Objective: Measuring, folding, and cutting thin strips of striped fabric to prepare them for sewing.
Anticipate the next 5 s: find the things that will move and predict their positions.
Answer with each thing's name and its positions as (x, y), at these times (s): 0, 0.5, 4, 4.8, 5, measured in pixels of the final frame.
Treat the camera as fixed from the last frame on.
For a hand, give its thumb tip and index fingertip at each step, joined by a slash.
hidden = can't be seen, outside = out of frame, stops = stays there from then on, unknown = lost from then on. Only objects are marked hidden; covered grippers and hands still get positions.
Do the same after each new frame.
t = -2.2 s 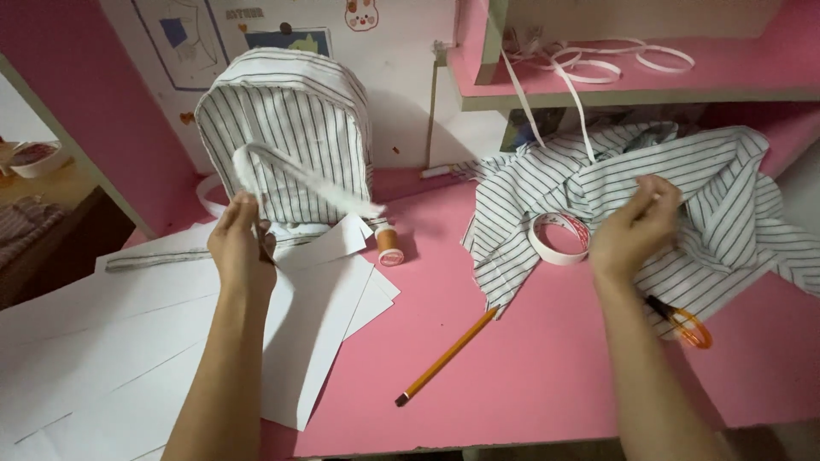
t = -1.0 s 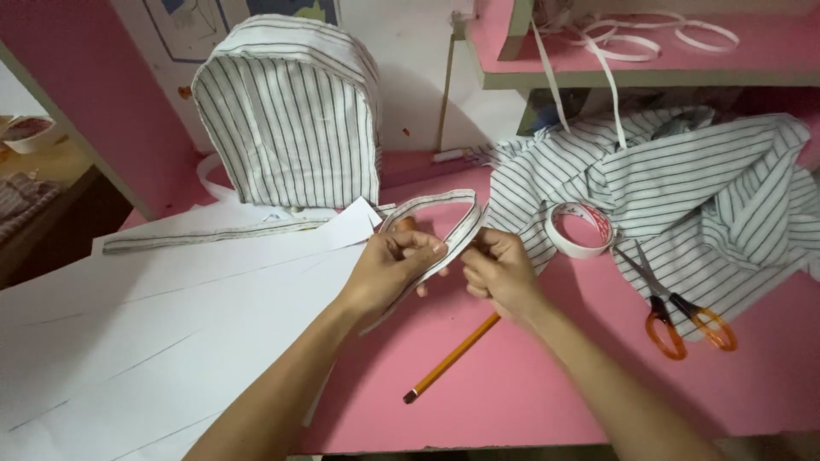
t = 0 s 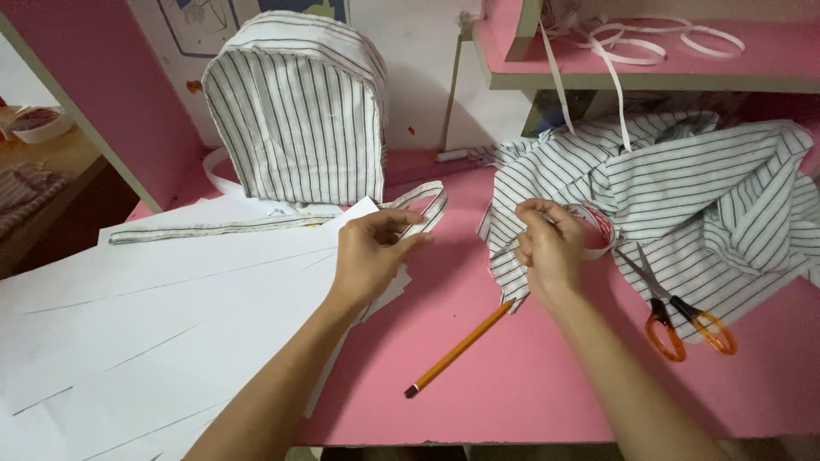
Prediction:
thin striped fabric strip: (425, 215) (412, 207) (459, 222) (458, 219) (440, 195)
left hand: (432, 238)/(426, 222) (411, 232)/(443, 203) unknown
right hand: (517, 211)/(520, 208) (517, 212)/(517, 204) (530, 209)/(537, 200) (517, 212)/(511, 211) (538, 204)/(532, 199)

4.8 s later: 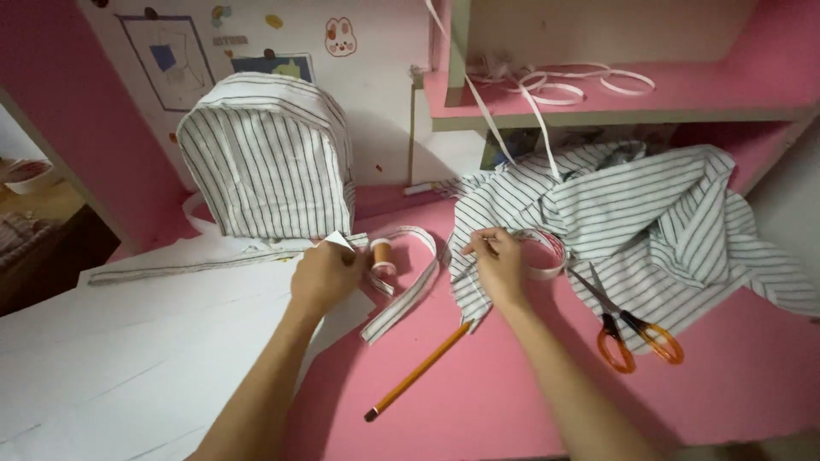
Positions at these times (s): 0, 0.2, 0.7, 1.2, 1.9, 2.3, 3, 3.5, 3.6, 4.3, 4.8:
thin striped fabric strip: (425, 250) (408, 228) (358, 273) (416, 281) (433, 238) (421, 251) (306, 238) (311, 206) (323, 201) (404, 247) (400, 239)
left hand: (367, 258)/(362, 266) (346, 236)/(349, 247) (376, 240)/(372, 244) (382, 240)/(382, 240) (396, 252)/(404, 241) (374, 242)/(378, 246) (219, 236)/(210, 215) (247, 218)/(248, 203) (276, 208)/(282, 203) (397, 253)/(401, 256) (377, 254)/(378, 255)
right hand: (475, 241)/(470, 241) (492, 233)/(487, 228) (457, 235)/(450, 237) (431, 274)/(422, 272) (472, 233)/(462, 236) (453, 236)/(447, 237) (553, 203)/(549, 200) (590, 197)/(583, 190) (538, 207)/(530, 201) (436, 253)/(430, 253) (494, 256)/(491, 254)

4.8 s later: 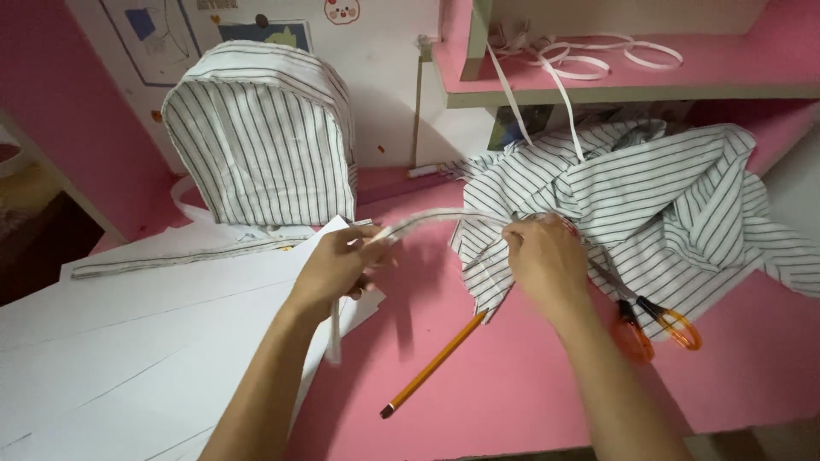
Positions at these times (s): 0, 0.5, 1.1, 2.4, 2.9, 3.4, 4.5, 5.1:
thin striped fabric strip: (407, 225) (400, 226) (409, 240) (433, 240) (438, 238) (453, 235) (440, 251) (442, 249)
left hand: (386, 243)/(386, 244) (397, 237)/(397, 236) (407, 240)/(413, 236) (414, 263)/(423, 253) (417, 263)/(428, 256) (434, 251)/(440, 241) (424, 256)/(422, 251) (422, 255)/(423, 246)
right hand: (508, 241)/(504, 239) (428, 260)/(420, 256) (430, 265)/(415, 260) (432, 274)/(424, 268) (436, 271)/(427, 277) (440, 256)/(436, 273) (442, 255)/(437, 251) (442, 260)/(438, 253)

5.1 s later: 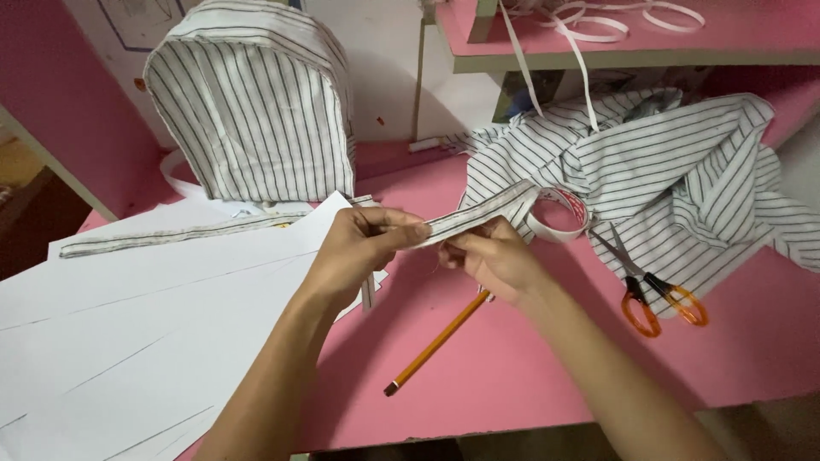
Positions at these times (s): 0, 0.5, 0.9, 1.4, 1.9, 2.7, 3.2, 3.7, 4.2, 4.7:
thin striped fabric strip: (446, 227) (439, 221) (422, 206) (418, 235) (335, 157) (431, 192) (373, 164) (427, 192) (439, 207) (438, 196)
left hand: (425, 233)/(426, 223) (424, 229)/(422, 220) (411, 217)/(408, 212) (405, 231)/(402, 232) (317, 179)/(322, 180) (384, 205)/(391, 201) (318, 177)/(319, 175) (421, 220)/(420, 214) (426, 227)/(430, 227) (416, 226)/(416, 222)
right hand: (445, 238)/(441, 231) (447, 228)/(441, 220) (491, 188)/(499, 182) (442, 233)/(442, 240) (532, 183)/(538, 186) (512, 178)/(510, 178) (637, 188)/(646, 197) (444, 228)/(444, 220) (457, 212)/(455, 213) (469, 216)/(479, 195)

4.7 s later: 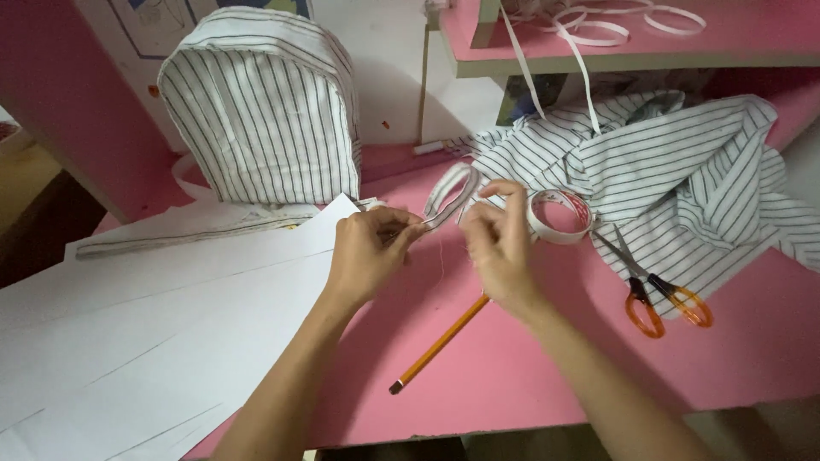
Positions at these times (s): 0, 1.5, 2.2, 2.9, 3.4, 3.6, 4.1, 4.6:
thin striped fabric strip: (442, 202) (427, 209) (428, 208) (431, 213) (432, 210) (432, 213) (431, 221) (420, 218)
left hand: (420, 231)/(421, 227) (427, 233)/(430, 228) (425, 230)/(427, 224) (427, 236)/(428, 232) (418, 236)/(426, 231) (423, 240)/(434, 237) (426, 238)/(429, 206) (433, 234)/(438, 233)
right hand: (472, 222)/(482, 201) (440, 238)/(431, 234) (442, 234)/(430, 231) (441, 240)/(430, 237) (448, 235)/(438, 239) (448, 233)/(440, 238) (443, 227)/(439, 230) (450, 226)/(443, 227)

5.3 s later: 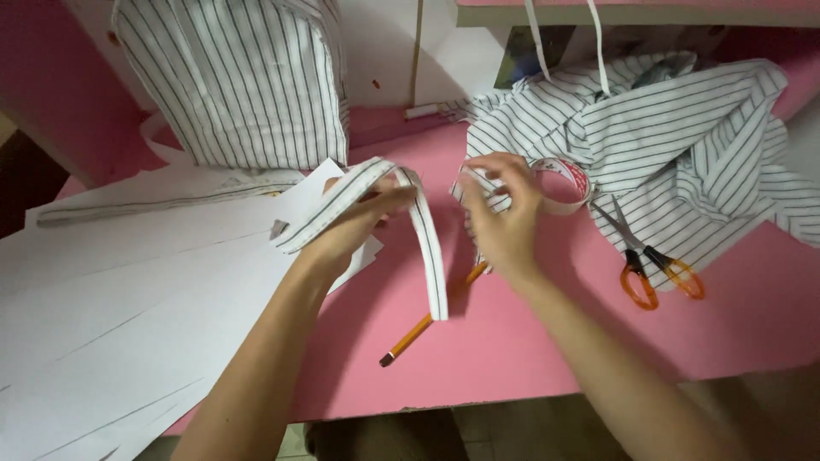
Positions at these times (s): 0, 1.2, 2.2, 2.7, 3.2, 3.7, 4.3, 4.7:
thin striped fabric strip: (400, 179) (408, 144) (463, 206) (448, 218) (437, 232) (414, 242) (368, 256) (332, 215)
left hand: (415, 195)/(404, 202) (398, 176)/(404, 178) (439, 207)/(449, 182) (436, 210)/(447, 221) (426, 237)/(425, 248) (424, 232)/(422, 239) (413, 233)/(414, 239) (365, 193)/(362, 198)
right hand: (457, 180)/(460, 168) (473, 166)/(470, 166) (479, 168)/(470, 165) (453, 180)/(448, 180) (454, 180)/(453, 186) (422, 222)/(417, 213) (434, 232)/(420, 236) (461, 184)/(449, 184)

